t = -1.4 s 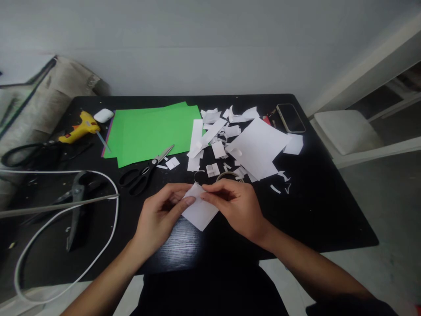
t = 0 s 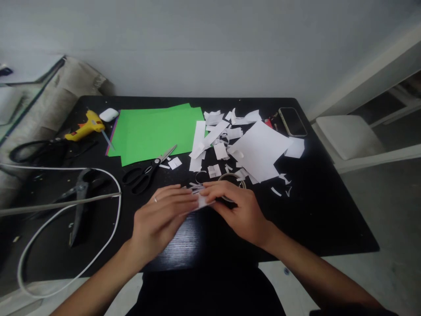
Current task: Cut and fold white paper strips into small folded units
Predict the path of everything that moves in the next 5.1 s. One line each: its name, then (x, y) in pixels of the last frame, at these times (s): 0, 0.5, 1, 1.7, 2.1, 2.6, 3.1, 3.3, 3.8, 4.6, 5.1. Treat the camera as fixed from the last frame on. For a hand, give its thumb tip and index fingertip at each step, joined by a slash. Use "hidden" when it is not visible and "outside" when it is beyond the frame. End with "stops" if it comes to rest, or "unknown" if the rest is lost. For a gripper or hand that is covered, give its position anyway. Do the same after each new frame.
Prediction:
folded white paper unit: (197, 198) (190, 220) (190, 221) (194, 214) (191, 210) (189, 211) (190, 210) (190, 210) (190, 210) (194, 217) (194, 217)
left hand: (192, 210)/(201, 206) (183, 246)/(196, 221) (189, 243)/(194, 219) (181, 218)/(183, 217) (181, 231)/(190, 220) (177, 219)/(186, 206) (178, 221)/(187, 213) (179, 223)/(187, 213) (182, 225)/(187, 207) (188, 211)/(187, 205) (186, 220)/(195, 207)
right hand: (211, 200)/(204, 204) (206, 237)/(193, 220) (201, 232)/(193, 220) (205, 208)/(200, 208) (212, 208)/(203, 208) (205, 216)/(194, 213) (199, 221)/(196, 220) (198, 225)/(194, 222) (199, 221)/(194, 218) (199, 211)/(195, 201) (202, 218)/(192, 211)

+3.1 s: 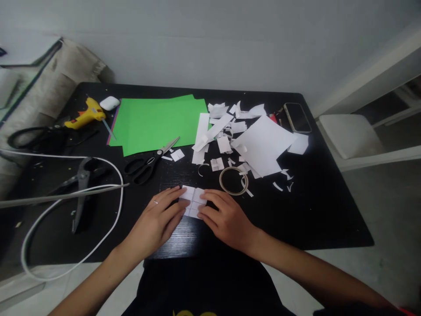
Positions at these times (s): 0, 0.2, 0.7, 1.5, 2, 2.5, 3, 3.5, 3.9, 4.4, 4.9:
folded white paper unit: (192, 202) (192, 202) (192, 202) (196, 208) stops
left hand: (180, 211)/(189, 204) (181, 213)/(189, 205) (184, 216)/(190, 198) (191, 202)/(189, 197) (189, 211)/(197, 199) (194, 217)/(199, 200) (198, 218)/(200, 201) (200, 220)/(200, 202) (199, 218)/(200, 201) (196, 216)/(200, 202) (191, 224)/(199, 201)
right hand: (201, 212)/(198, 212) (200, 216)/(196, 213) (201, 212)/(197, 209) (201, 203)/(197, 193) (204, 210)/(195, 202) (205, 213)/(195, 201) (205, 214)/(196, 201) (208, 213)/(195, 203) (208, 212)/(195, 202) (205, 214)/(195, 203) (204, 222)/(196, 203)

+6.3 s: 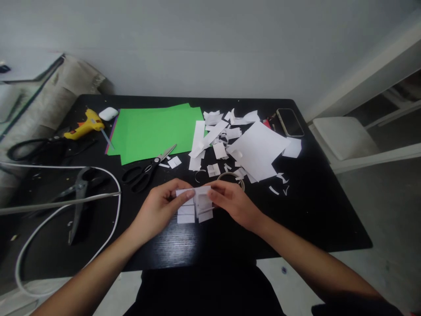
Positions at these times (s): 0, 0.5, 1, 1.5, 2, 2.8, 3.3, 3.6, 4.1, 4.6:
folded white paper unit: (195, 205) (198, 202) (196, 194) (197, 193) (201, 180) (201, 179) (200, 180) (200, 179) (200, 178) (202, 180)
left hand: (194, 192)/(193, 195) (202, 183)/(199, 191) (195, 180)/(192, 187) (198, 182)/(192, 186) (200, 189)/(190, 172) (188, 179)/(185, 178) (195, 182)/(185, 179) (187, 178)/(182, 176) (186, 176)/(181, 177) (195, 181)/(193, 181)
right hand: (205, 190)/(201, 195) (201, 184)/(206, 194) (198, 192)/(200, 191) (200, 193)/(201, 190) (206, 184)/(212, 166) (211, 179)/(218, 165) (210, 184)/(216, 167) (217, 173)/(218, 166) (219, 171)/(220, 169) (208, 184)/(215, 180)

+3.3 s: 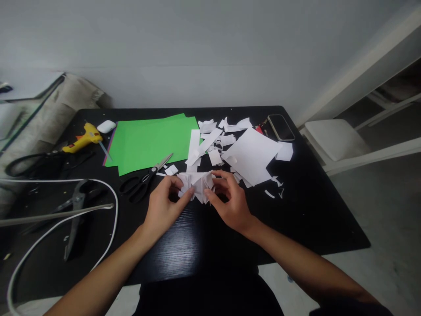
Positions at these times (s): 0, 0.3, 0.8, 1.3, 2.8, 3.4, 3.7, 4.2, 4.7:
folded white paper unit: (197, 187) (196, 186) (196, 185) (198, 188) (206, 197) (200, 200) (198, 195) (196, 192) (197, 189)
left hand: (192, 189)/(182, 187) (183, 186)/(179, 184) (183, 185)/(177, 185) (191, 189)/(189, 189) (197, 199)/(195, 191) (193, 190)/(185, 191) (187, 186)/(181, 187) (189, 188)/(180, 194) (180, 183)/(176, 186)
right hand: (206, 191)/(211, 174) (212, 180)/(214, 173) (214, 178)/(215, 175) (204, 191)/(211, 187) (210, 183)/(206, 181) (204, 192)/(206, 188) (206, 187)/(210, 191) (205, 187)/(208, 191) (212, 178)/(215, 182)

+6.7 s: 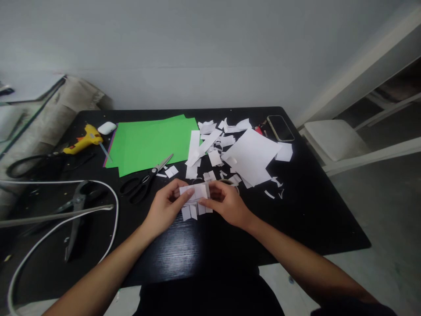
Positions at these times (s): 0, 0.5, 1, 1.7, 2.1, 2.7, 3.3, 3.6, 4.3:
left hand: (194, 189)/(190, 194) (199, 198)/(190, 181) (199, 200)/(198, 188) (198, 195)/(199, 193) (195, 191)/(199, 190) (196, 193)/(188, 178) (196, 194)/(192, 194) stops
right hand: (197, 203)/(201, 191) (202, 194)/(203, 187) (203, 194)/(201, 189) (199, 196)/(201, 191) (199, 194)/(201, 190) (199, 195)/(207, 184) (198, 199)/(204, 193) (198, 199)/(202, 193) (196, 199)/(201, 201)

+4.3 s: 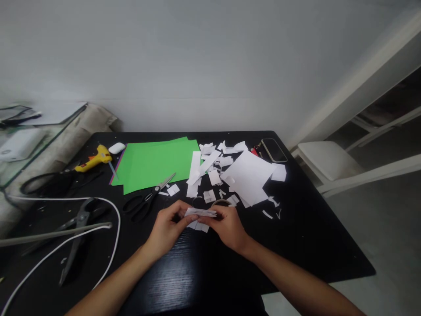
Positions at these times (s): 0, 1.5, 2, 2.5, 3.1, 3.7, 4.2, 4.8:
folded white paper unit: (199, 218) (194, 213) (190, 219) (197, 208) (198, 206) (199, 205) (198, 207) (198, 209)
left hand: (197, 214)/(193, 216) (188, 201)/(183, 196) (191, 203)/(192, 203) (193, 209)/(185, 192) (188, 207)/(184, 192) (191, 207)/(183, 195) (190, 204)/(184, 193) (192, 207)/(179, 202)
right hand: (196, 218)/(201, 220) (196, 219)/(203, 218) (200, 219)/(201, 205) (203, 211)/(206, 192) (205, 208)/(208, 192) (207, 206)/(208, 191) (205, 207)/(209, 192) (205, 209)/(208, 195)

